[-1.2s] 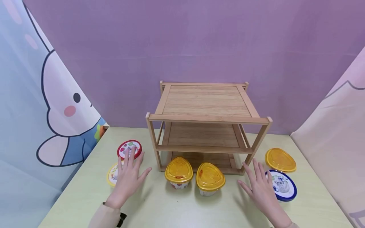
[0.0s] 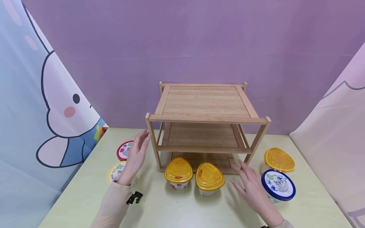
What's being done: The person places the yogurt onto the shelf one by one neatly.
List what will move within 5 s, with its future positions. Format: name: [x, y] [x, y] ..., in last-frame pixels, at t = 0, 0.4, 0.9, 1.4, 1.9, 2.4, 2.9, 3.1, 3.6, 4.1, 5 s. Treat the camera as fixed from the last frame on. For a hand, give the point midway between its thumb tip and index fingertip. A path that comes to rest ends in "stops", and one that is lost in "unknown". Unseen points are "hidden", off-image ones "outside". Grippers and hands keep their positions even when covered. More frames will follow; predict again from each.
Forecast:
right hand: [231, 174] [226, 175] [219, 176] [210, 177] [202, 181] [198, 183] [201, 184] [203, 185] [210, 186] [214, 185] [203, 178]

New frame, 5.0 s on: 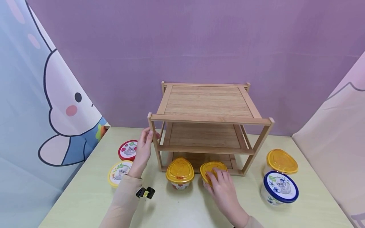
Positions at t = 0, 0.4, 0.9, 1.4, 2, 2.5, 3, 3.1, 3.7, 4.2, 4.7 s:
right hand: [205, 179] [208, 181] [214, 185] [220, 185] [215, 184] [207, 179] [210, 182] [212, 182] [219, 184] [222, 185] [210, 180]

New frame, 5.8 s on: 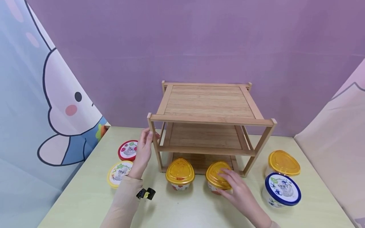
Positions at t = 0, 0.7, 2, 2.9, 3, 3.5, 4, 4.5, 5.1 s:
peach yogurt cup with yellow lid: [220, 178] [220, 178] [221, 178] [220, 174] [219, 173] [219, 165] [214, 151] [206, 131] [191, 111]
right hand: [218, 184] [222, 181] [222, 182] [222, 178] [222, 177] [222, 168] [218, 153] [210, 133] [197, 108]

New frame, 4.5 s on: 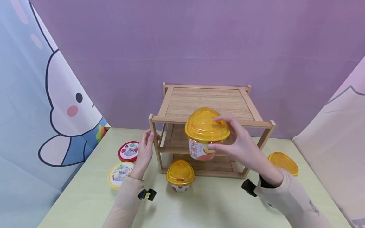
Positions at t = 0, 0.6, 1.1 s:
peach yogurt cup with yellow lid: [206, 132] [192, 113] [180, 96]
right hand: [211, 134] [198, 109] [184, 90]

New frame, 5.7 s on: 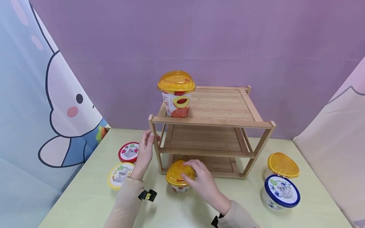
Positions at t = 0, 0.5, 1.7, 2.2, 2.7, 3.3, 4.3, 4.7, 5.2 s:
peach yogurt cup with yellow lid: [181, 176] [180, 176] [182, 176] [184, 176] [185, 176] [186, 176] [191, 176] [193, 176] [194, 176]
right hand: [181, 171] [177, 176] [173, 179] [178, 182] [182, 183] [177, 178] [189, 181] [194, 182] [192, 181]

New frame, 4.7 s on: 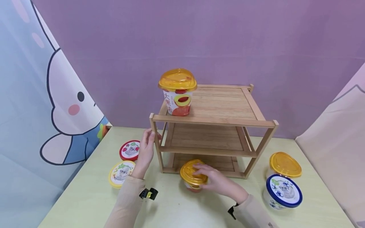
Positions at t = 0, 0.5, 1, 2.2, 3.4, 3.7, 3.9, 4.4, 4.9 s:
peach yogurt cup with yellow lid: [194, 175] [195, 175] [195, 175] [197, 175] [197, 176] [197, 178] [197, 178] [202, 176] [212, 170]
right hand: [195, 182] [193, 180] [190, 180] [198, 177] [197, 178] [197, 179] [198, 179] [204, 178] [215, 172]

